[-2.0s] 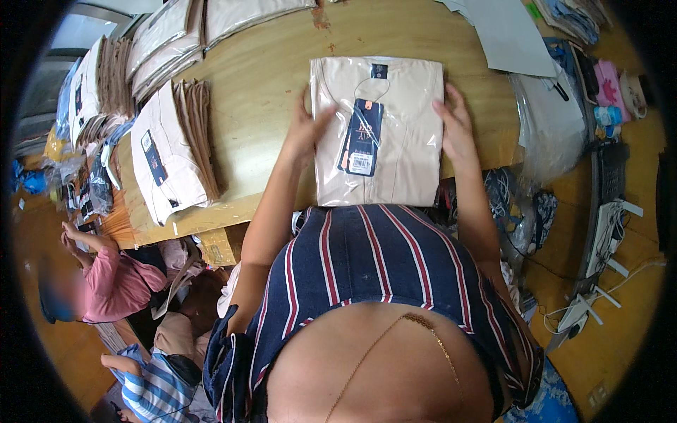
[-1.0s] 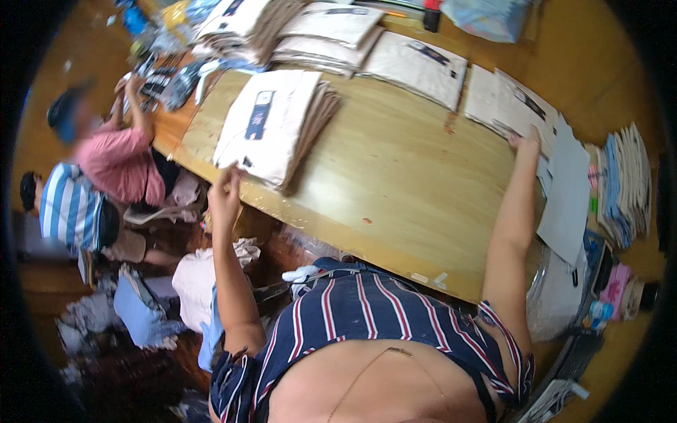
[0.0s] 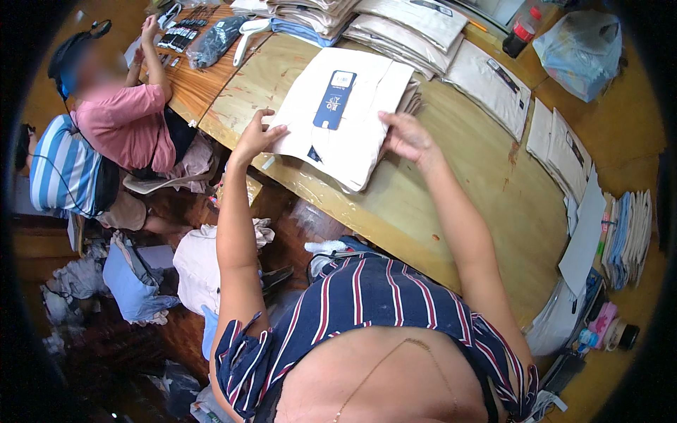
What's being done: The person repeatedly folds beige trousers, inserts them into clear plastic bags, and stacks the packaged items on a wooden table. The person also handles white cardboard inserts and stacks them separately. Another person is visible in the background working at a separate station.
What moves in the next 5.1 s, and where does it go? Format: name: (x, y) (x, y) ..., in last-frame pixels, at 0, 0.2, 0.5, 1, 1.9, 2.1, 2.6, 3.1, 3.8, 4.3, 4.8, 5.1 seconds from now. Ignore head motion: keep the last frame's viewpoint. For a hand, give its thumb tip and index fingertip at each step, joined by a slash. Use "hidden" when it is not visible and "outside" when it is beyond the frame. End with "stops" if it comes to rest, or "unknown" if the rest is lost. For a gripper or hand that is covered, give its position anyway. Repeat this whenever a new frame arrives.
folded beige garment with navy tag: (341, 114) (340, 111) (405, 130) (474, 210) (481, 211) stops
clear plastic bag: hidden hidden hidden hidden (560, 273) (532, 248) (525, 244) (527, 244) (532, 250) (532, 258) (505, 283) (495, 294)
white cardboard sheet: hidden hidden hidden hidden (599, 313) (569, 280) (561, 268) (565, 271) hidden hidden (536, 298) (524, 316)
left hand: (285, 128)/(272, 117) (286, 128)/(273, 110) (348, 147)/(340, 141) (415, 239)/(425, 221) (524, 263)/(538, 260) (503, 252)/(520, 244) (510, 288)/(521, 289) (520, 292)/(524, 287) unknown
right hand: (379, 113)/(368, 111) (351, 154)/(346, 141) (433, 181)/(431, 158) (542, 294)/(545, 291) (533, 291)/(538, 285) (501, 279)/(506, 271) (515, 304)/(524, 295) (516, 312)/(519, 309) (507, 298)/(509, 294) (493, 307)/(499, 304) (479, 343)/(484, 340) (458, 343)/(466, 343)

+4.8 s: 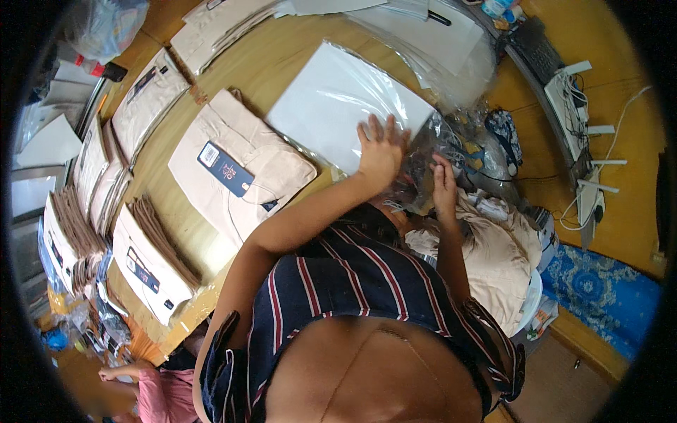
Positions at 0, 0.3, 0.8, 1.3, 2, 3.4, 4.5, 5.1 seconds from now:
folded beige garment with navy tag: (237, 166) (237, 166) (237, 166) (237, 166) (237, 166) (237, 166) (237, 166) (248, 181)
clear plastic bag: (358, 118) (371, 131) (387, 135) (217, 186) (230, 213) (99, 125) (178, 103) (199, 125)
white cardboard sheet: (349, 110) (368, 131) (393, 134) (376, 45) outside stops
left hand: (401, 148)/(403, 128) (354, 99)/(337, 71) (338, 92)/(337, 87) (176, 245)/(175, 238) (214, 178)/(205, 165) unknown
right hand: (429, 169)/(431, 159) (428, 184)/(432, 174) (461, 166)/(446, 158) (437, 58)/(436, 51) (323, 137)/(315, 107) outside (235, 81)/(235, 77) (267, 106)/(265, 99)

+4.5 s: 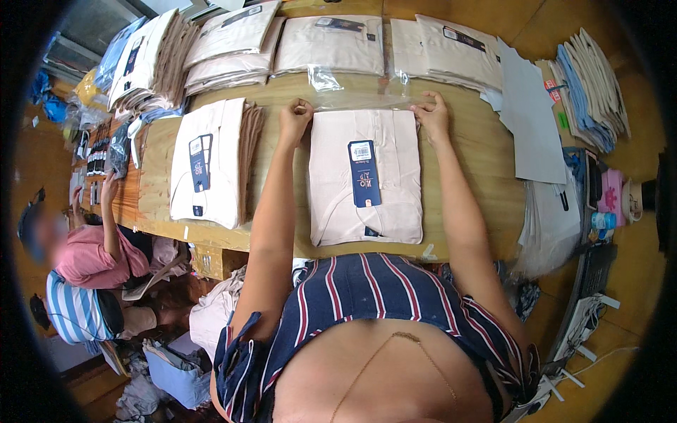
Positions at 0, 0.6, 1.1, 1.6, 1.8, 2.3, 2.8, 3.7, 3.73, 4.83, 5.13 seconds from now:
folded beige garment with navy tag: (365, 176) (368, 195) (367, 202) (365, 164) (390, 195) (406, 214) (473, 179) (431, 173) (431, 173) (447, 208) (416, 207)
clear plastic bag: (360, 74) (365, 113) (367, 193) (369, 169) (396, 197) (411, 204) (452, 178) (427, 170) (427, 170) (438, 197) (412, 207)
left hand: (310, 110)/(311, 109) (311, 155)/(314, 152) (312, 264)/(315, 262) (368, 264)/(377, 261) (417, 224)/(427, 216) (454, 160)/(455, 137) (388, 153)/(394, 148) (382, 170)/(370, 173) (383, 171)/(372, 170) (382, 140)/(371, 135) (406, 167)/(402, 142)
right hand: (412, 107)/(416, 105) (421, 152)/(426, 148) (421, 262)/(425, 260) (452, 208)/(456, 198) (474, 250)/(477, 236) (442, 240)/(449, 225) (508, 213)/(507, 206) (465, 202)/(467, 207) (466, 202)/(470, 204) (514, 185)/(523, 179) (458, 165)/(474, 151)

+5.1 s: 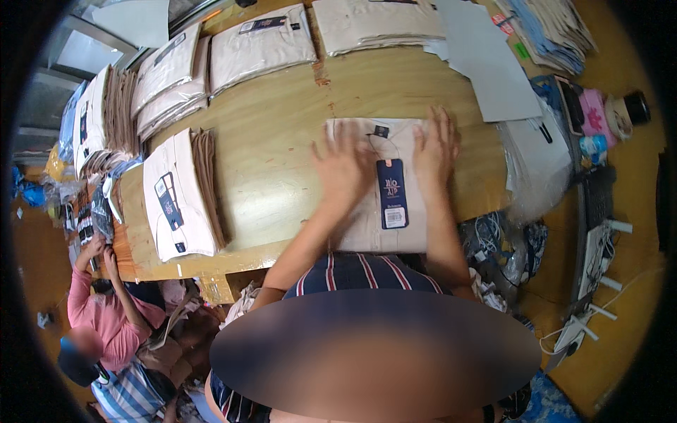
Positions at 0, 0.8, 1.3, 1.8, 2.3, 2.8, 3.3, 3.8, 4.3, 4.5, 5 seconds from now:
beige garment packed in clear plastic: (394, 15) (394, 15) (394, 15) (394, 15) (394, 15) (380, 13) (361, 15) hidden hidden hidden hidden
folded beige garment with navy tag: (381, 186) (373, 174) (394, 168) (339, 154) (307, 166) (307, 168) (302, 156) (371, 0) (373, 8) stops
folded beige garment with navy and pink tags: (177, 197) (177, 197) (177, 197) (177, 197) (177, 197) (177, 197) (177, 197) (177, 197) (193, 189) (196, 185) (192, 192)
clear plastic bag: (381, 186) (373, 174) (394, 168) (339, 154) (307, 166) (307, 168) (302, 156) (371, 0) (373, 8) stops
left hand: (363, 147)/(351, 123) (393, 155)/(379, 131) (389, 125)/(375, 108) (328, 137)/(302, 108) (268, 196)/(262, 191) (265, 201)/(254, 193) (259, 182)/(247, 166) (233, 87)/(204, 45) (174, 241)/(167, 242) (179, 239)/(169, 241) (177, 241)/(161, 239)

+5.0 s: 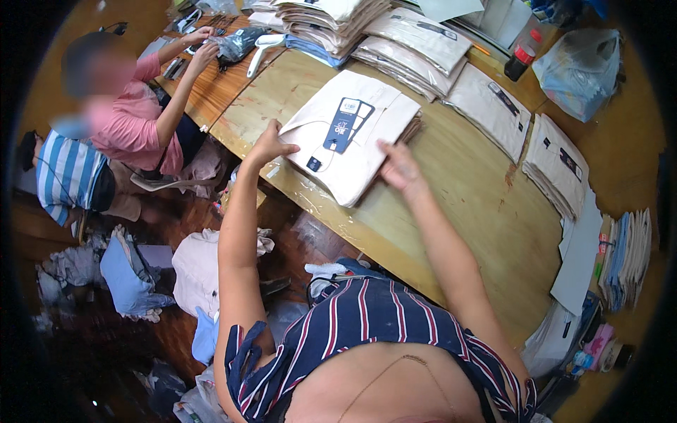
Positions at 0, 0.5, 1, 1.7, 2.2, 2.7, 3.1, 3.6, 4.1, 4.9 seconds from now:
folded beige garment with navy and pink tags: (348, 133) (430, 159) (454, 200) (454, 201) (465, 212) stops
clear plastic bag: hidden hidden hidden (552, 318) (577, 310) (522, 259) (524, 259) (525, 254) (526, 254) (484, 302)
white cardboard sheet: hidden hidden hidden (551, 312) (577, 293) (522, 241) (525, 238) (524, 235) (524, 233) (479, 291)
left hand: (297, 149)/(281, 130) (367, 193)/(366, 166) (429, 222)/(439, 189) (448, 261)/(468, 233) (474, 271)/(494, 255) (497, 242)/(513, 239) (510, 302)/(522, 298) (513, 304)/(524, 299) (516, 297)/(525, 296) (506, 286)/(522, 267)
right hand: (376, 143)/(374, 133) (452, 209)/(460, 178) (557, 298)/(565, 305) (543, 317)/(545, 315) (564, 330)/(567, 326) (507, 327)/(512, 315) (524, 317)/(533, 307) (517, 322)/(519, 322) (502, 318)/(504, 317) (477, 346)/(478, 347)

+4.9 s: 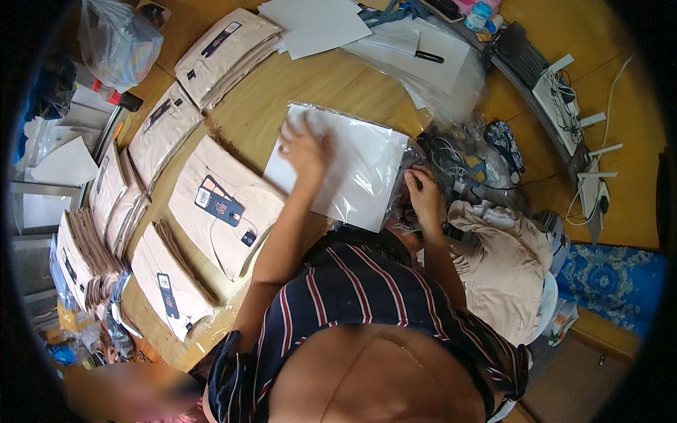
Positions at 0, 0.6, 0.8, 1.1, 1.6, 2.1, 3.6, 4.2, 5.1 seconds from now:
clear plastic bag: (345, 169) (370, 169) (349, 161) (263, 170) (211, 209) (319, 203) (500, 122) (513, 218) hidden
white cardboard sheet: (338, 166) (371, 169) (353, 161) (310, 161) (324, 41) (331, 17) (331, 17) (331, 17) hidden
left hand: (331, 138)/(308, 118) (320, 133)/(316, 142) (282, 132)/(283, 136) (180, 181)/(182, 178) (148, 274)/(145, 267) (326, 232)/(331, 214) (511, 134)/(516, 130) (424, 159)/(424, 145) (347, 186)/(344, 179)
right hand: (405, 175)/(410, 172) (421, 174)/(420, 168) (420, 165)/(421, 156) (387, 144)/(388, 136) (383, 53)/(384, 51) (334, 227)/(314, 193) (470, 121)/(474, 119) (530, 220)/(533, 221) (492, 252)/(497, 248)

